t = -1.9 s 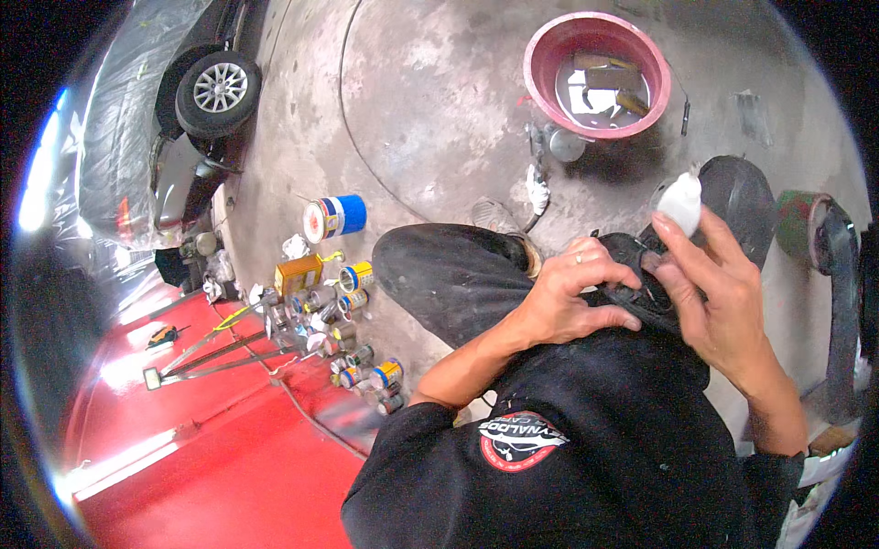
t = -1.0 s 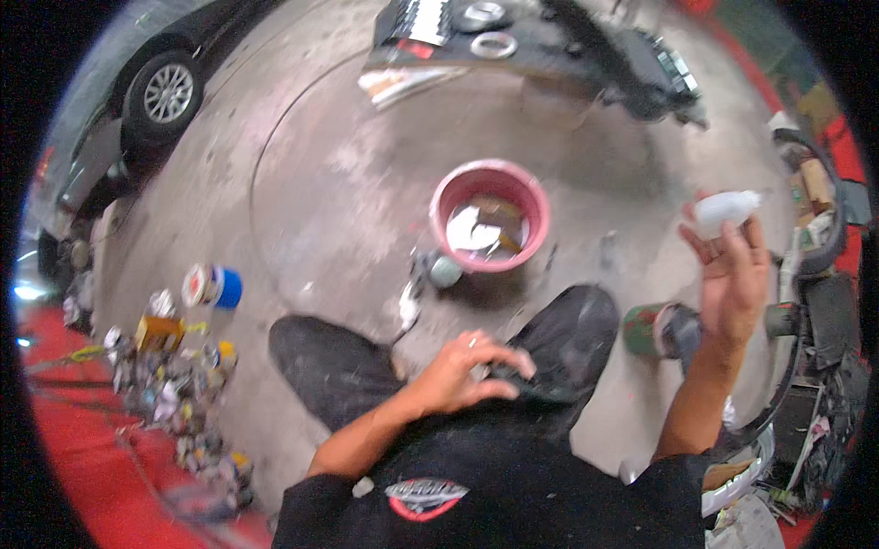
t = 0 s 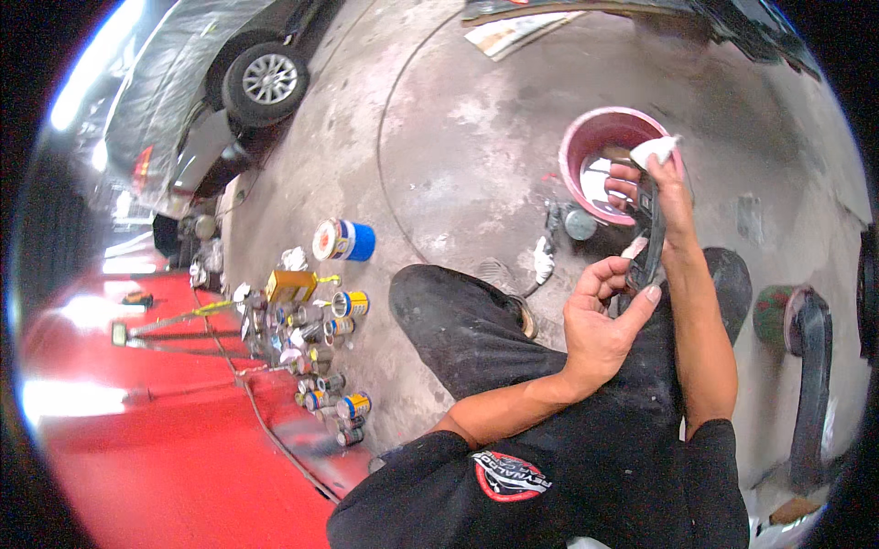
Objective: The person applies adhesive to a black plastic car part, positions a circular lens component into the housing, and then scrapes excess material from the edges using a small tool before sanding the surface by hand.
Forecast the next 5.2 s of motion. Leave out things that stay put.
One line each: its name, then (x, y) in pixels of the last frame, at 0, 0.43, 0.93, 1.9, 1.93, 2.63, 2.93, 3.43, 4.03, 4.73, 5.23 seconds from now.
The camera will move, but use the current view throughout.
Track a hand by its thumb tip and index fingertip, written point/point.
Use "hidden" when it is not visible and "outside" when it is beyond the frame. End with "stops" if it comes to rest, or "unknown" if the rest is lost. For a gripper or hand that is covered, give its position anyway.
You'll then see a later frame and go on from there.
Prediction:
black plastic fog light housing: (643, 239) (659, 264) (654, 261) (647, 254) (647, 254) (603, 237) (495, 223) (415, 262) (443, 256) (458, 256) (458, 258)
small white glue bottle: (654, 151) (658, 170) (646, 177) (671, 183) (671, 183) (693, 165) (642, 202) (555, 248) stops
left hand: (653, 293)/(629, 260) (662, 318)/(663, 298) (652, 302)/(660, 293) (640, 292)/(648, 283) (643, 297)/(649, 284) (613, 288)/(605, 262) (522, 257)/(509, 236) (447, 289)/(431, 267) (478, 290)/(465, 265) (486, 315)/(476, 280) (496, 301)/(482, 272)
right hand: (650, 153)/(636, 152) (657, 169)/(643, 172) (643, 174)/(632, 184) (668, 178)/(657, 184) (669, 179)/(657, 185) (682, 172)/(682, 164) (639, 218)/(638, 200) (557, 263)/(553, 239) (559, 270)/(553, 249) (549, 267)/(545, 244) (554, 267)/(549, 239)

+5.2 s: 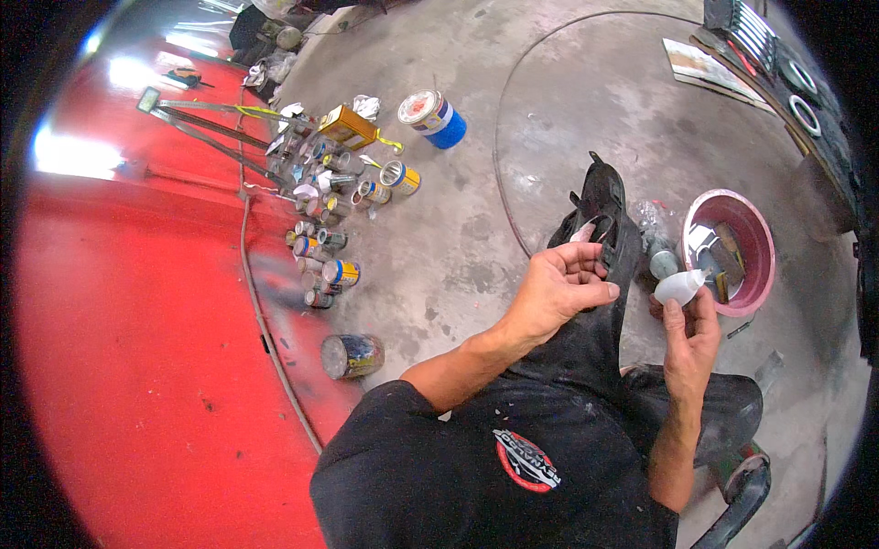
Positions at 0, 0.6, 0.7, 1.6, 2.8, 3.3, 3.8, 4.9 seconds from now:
black plastic fog light housing: (602, 228) (607, 230) (607, 230) (611, 233) (610, 227) (609, 233) (608, 230) (591, 261)
small white glue bottle: (680, 287) (683, 289) (683, 289) (677, 285) (665, 288) (675, 294) hidden (640, 270)
left hand: (614, 292)/(606, 254) (619, 295)/(610, 256) (619, 295)/(610, 258) (615, 301)/(589, 253) (609, 296)/(605, 256) (622, 305)/(617, 272) (613, 299)/(614, 271) (559, 288)/(554, 273)

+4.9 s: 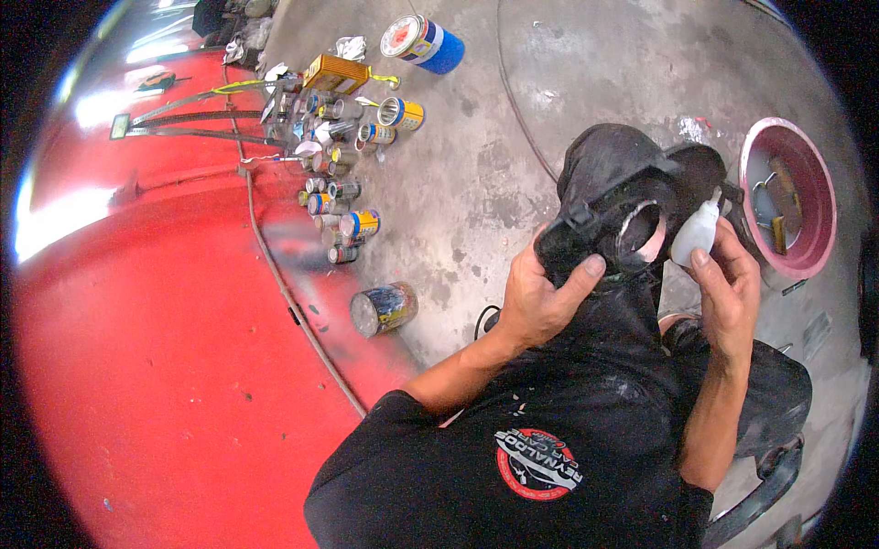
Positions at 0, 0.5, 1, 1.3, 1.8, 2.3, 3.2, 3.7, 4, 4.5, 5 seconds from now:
black plastic fog light housing: (632, 217) (638, 212) (643, 224) (640, 239) (651, 213) (739, 259) (761, 290) (770, 301) (773, 304) (767, 264) (747, 238)
small white glue bottle: (696, 232) (726, 272) (719, 304) (705, 318) (709, 314) (762, 354) (767, 376) (768, 374) (776, 376) (791, 381) (803, 322)
left hand: (591, 256)/(583, 231) (581, 221)/(592, 217) (570, 224)/(588, 215) (564, 234)/(578, 232) (583, 219)/(599, 204) (688, 233)/(700, 231) (702, 267)/(719, 252) (707, 275)/(724, 262) (711, 276)/(729, 264) (697, 248)/(718, 233) (666, 257)/(679, 228)
right hand: (697, 256)/(689, 227) (725, 287)/(729, 255) (725, 316)/(733, 285) (711, 335)/(720, 303) (709, 338)/(725, 310) (763, 375)/(782, 351) (761, 399)/(784, 375) (763, 398)/(780, 376) (769, 402)/(786, 374) (780, 395)/(811, 353) (755, 329)/(787, 309)

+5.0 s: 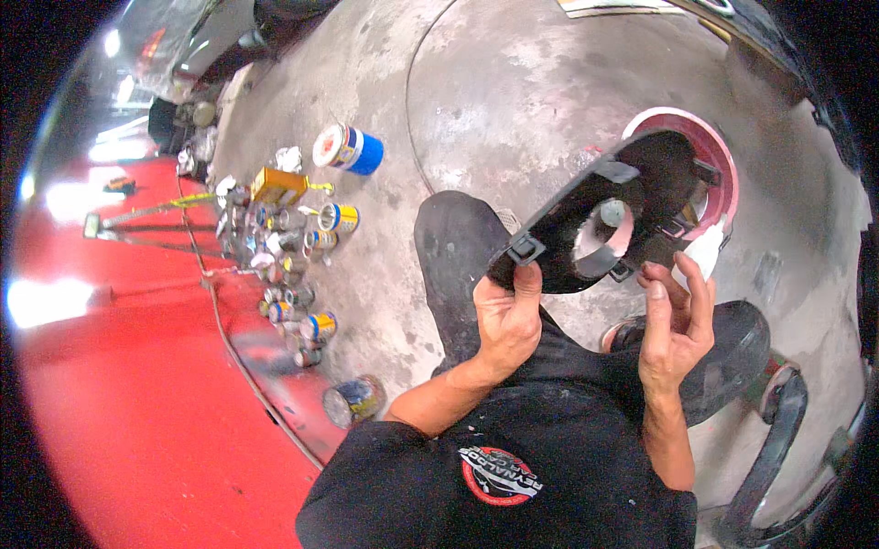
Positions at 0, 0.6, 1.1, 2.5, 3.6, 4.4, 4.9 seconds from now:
black plastic fog light housing: (600, 217) (594, 231) (597, 238) (589, 271) (599, 227) (634, 225) (637, 234)
small white glue bottle: (700, 255) (683, 252) (683, 255) (705, 268) (699, 178) (737, 175) (722, 162)
left hand: (532, 261)/(542, 237) (521, 285)/(517, 245) (523, 292)/(520, 254) (514, 311)/(507, 287) (544, 227)/(567, 232) (568, 214)/(578, 199) (590, 279)/(600, 222)
right hand: (655, 287)/(678, 254) (628, 286)/(666, 250) (628, 290)/(666, 252) (632, 301)/(689, 252) (663, 192)/(680, 159) (708, 212)/(721, 170) (698, 206)/(706, 166)

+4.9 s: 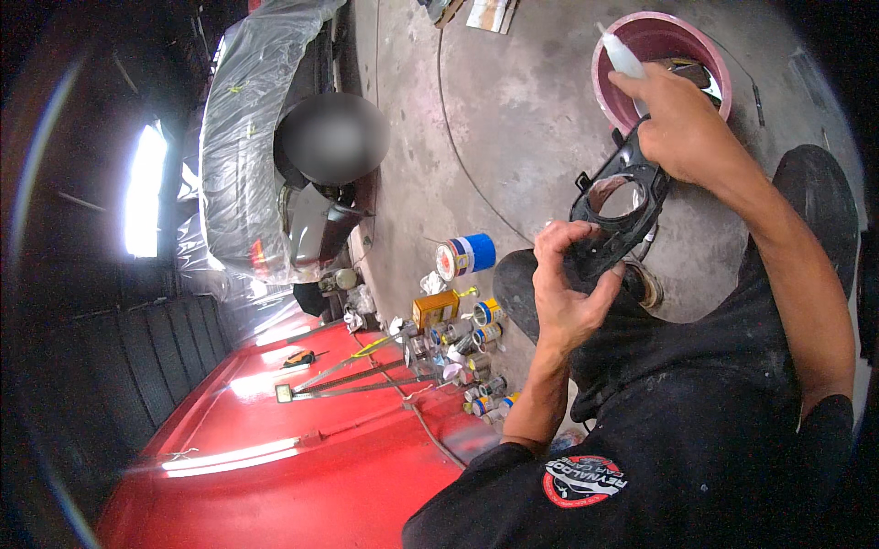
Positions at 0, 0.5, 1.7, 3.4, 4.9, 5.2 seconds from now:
black plastic fog light housing: (618, 200) (624, 215) (625, 214) (630, 234) stops
small white glue bottle: (622, 56) (624, 76) (629, 84) (623, 103) stops
left hand: (616, 267)/(577, 221) (628, 281)/(577, 212) (624, 276)/(594, 220) (622, 283)/(621, 275) stops
right hand: (649, 117)/(621, 75) (658, 136)/(624, 98) (652, 143)/(631, 110) (654, 161)/(618, 126) stops

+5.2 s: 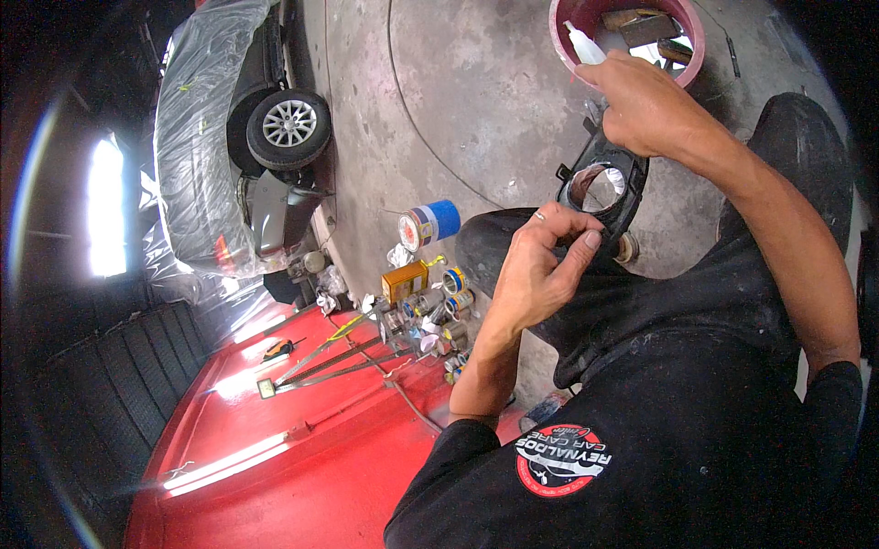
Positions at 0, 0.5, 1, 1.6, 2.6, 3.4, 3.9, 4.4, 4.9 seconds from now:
black plastic fog light housing: (602, 187) (603, 188) (604, 190) (607, 191) (609, 192) (597, 178) (567, 174) stops
small white glue bottle: (586, 48) (586, 50) (587, 51) (593, 50) (596, 51) (600, 40) (581, 44) (582, 34) outside
left hand: (594, 237)/(593, 228) (596, 238)/(596, 229) (600, 241)/(599, 234) (608, 245)/(607, 236) (616, 248)/(614, 235) (557, 220)/(559, 202) (494, 203)/(523, 184) (496, 215)/(536, 187) (504, 219)/(534, 189)
right hand: (624, 108)/(584, 70) (624, 109)/(583, 74) (625, 110)/(585, 74) (626, 110)/(588, 73) (624, 109)/(591, 72) (622, 98)/(591, 64) (607, 107)/(580, 59) (596, 38)/(579, 43) (621, 15)/outside

